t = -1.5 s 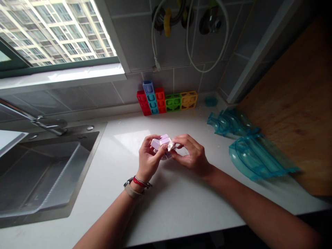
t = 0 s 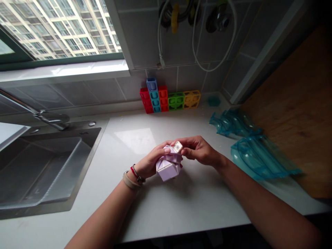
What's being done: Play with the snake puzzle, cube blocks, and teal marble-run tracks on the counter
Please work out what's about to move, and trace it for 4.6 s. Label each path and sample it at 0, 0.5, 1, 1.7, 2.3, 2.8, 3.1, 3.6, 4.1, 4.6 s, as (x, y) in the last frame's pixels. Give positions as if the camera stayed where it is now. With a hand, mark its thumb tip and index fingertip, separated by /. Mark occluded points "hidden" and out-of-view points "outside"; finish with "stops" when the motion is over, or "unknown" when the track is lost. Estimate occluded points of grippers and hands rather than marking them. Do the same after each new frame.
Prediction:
lilac snake puzzle: (169, 163) (167, 161) (162, 158) (175, 150) (173, 146) (172, 145) (173, 144) (172, 146) (178, 150) (185, 153)
left hand: (172, 150)/(179, 147) (171, 145)/(176, 152) (165, 141)/(174, 154) (165, 142)/(166, 146) (164, 139)/(164, 141) (162, 137)/(167, 136) (163, 137)/(168, 136) (164, 137)/(169, 137) (174, 146)/(177, 142) (186, 161)/(190, 155)
right hand: (180, 152)/(172, 149) (179, 145)/(176, 147) (178, 148)/(173, 140) (177, 141)/(178, 135) (179, 142)/(180, 134) (178, 142)/(179, 135) (179, 142)/(179, 136) (179, 142)/(180, 137) (184, 136)/(187, 137) (191, 127)/(200, 132)

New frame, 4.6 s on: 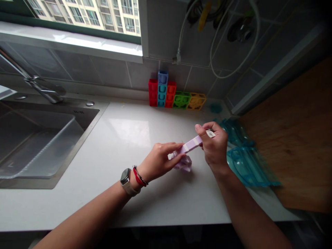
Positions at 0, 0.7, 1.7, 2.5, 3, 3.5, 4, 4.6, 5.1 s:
lilac snake puzzle: (187, 149) (182, 142) (182, 136) (184, 139) (190, 144) (187, 142) (191, 142) (178, 134) (178, 135)
left hand: (187, 157)/(190, 153) (181, 151)/(180, 143) (175, 139)/(175, 134) (175, 141)/(171, 130) (176, 144)/(170, 131) (170, 140)/(178, 131) (174, 144)/(177, 129) (172, 139)/(169, 129) (172, 140)/(173, 136)
right hand: (198, 126)/(203, 132) (184, 138)/(181, 135) (187, 131)/(187, 133) (183, 135)/(182, 137) (177, 143)/(180, 144) (182, 138)/(180, 150) (179, 138)/(179, 137) (182, 135)/(178, 136) (183, 139)/(179, 134)

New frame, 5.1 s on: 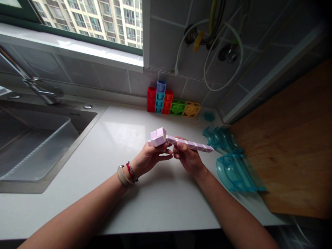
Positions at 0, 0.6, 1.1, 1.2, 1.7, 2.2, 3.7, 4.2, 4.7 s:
lilac snake puzzle: (174, 140) (172, 144) (182, 147) (184, 148) (180, 140) (176, 139) (175, 138) (178, 142) (185, 134)
left hand: (168, 145)/(169, 142) (175, 155)/(174, 145) (173, 156)/(177, 155) (173, 156)/(177, 157) (169, 144)/(173, 142) (168, 146)/(167, 140) (169, 148)/(166, 136) (169, 150)/(173, 140) (167, 142)/(170, 138)
right hand: (178, 144)/(174, 140) (185, 141)/(180, 145) (182, 152)/(180, 149) (181, 156)/(180, 152) (183, 138)/(182, 141) (175, 144)/(179, 138) (178, 141)/(175, 142) (179, 140)/(174, 139) (175, 142)/(179, 140)

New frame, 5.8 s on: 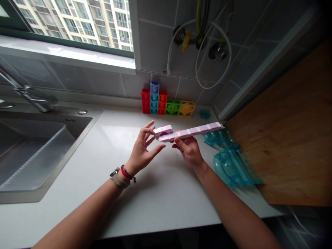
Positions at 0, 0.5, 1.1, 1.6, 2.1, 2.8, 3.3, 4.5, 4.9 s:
lilac snake puzzle: (182, 133) (179, 137) (180, 138) (181, 139) (180, 138) (193, 140) (191, 136) (186, 134) (182, 133)
left hand: (164, 146)/(157, 136) (161, 141)/(160, 136) (165, 148)/(163, 136) (166, 150)/(156, 136) (164, 149)/(169, 137) (162, 142)/(163, 135) (162, 143)/(163, 137) (163, 142)/(166, 136) (169, 157)/(167, 138)
right hand: (176, 138)/(175, 137) (170, 143)/(174, 138) (174, 143)/(180, 143) (167, 145)/(170, 140) (170, 142)/(170, 144) (169, 149)/(168, 143) (170, 145)/(171, 138) (168, 145)/(169, 140) (175, 137)/(175, 136)

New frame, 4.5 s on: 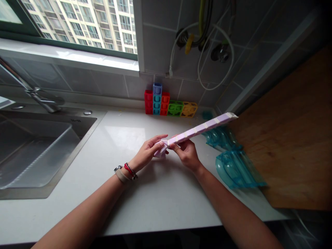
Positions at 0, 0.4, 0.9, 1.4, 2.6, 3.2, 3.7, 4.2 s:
lilac snake puzzle: (188, 134) (184, 134) (197, 138) (192, 132) (183, 161) (180, 164) (186, 152) (189, 148)
left hand: (165, 142)/(168, 137) (171, 158)/(169, 139) (166, 146)/(168, 147) (167, 148)/(170, 148) (166, 148)/(162, 137) (164, 142)/(161, 136) (162, 141)/(162, 138) (163, 141)/(159, 141)
right hand: (170, 145)/(171, 141) (177, 137)/(177, 137) (171, 146)/(173, 140) (173, 143)/(176, 137) (169, 148)/(169, 138) (168, 150)/(169, 139) (170, 147)/(170, 139) (169, 149)/(168, 142)

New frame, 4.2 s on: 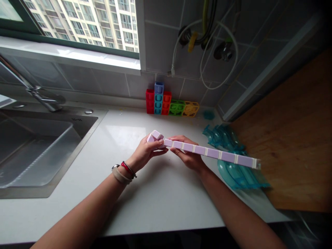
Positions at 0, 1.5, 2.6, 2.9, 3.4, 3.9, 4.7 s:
lilac snake puzzle: (191, 148) (196, 141) (195, 139) (192, 139) (200, 142) (196, 149) (189, 141)
left hand: (165, 141)/(161, 140) (169, 146)/(162, 137) (171, 152)/(163, 141) (167, 153)/(166, 144) (163, 139)/(165, 134) (170, 148)/(162, 139) (165, 143)/(169, 142)
right hand: (171, 149)/(170, 142) (177, 142)/(179, 136) (174, 144)/(180, 139) (176, 146)/(179, 140) (175, 143)/(180, 137) (172, 147)/(173, 138) (178, 142)/(176, 140)

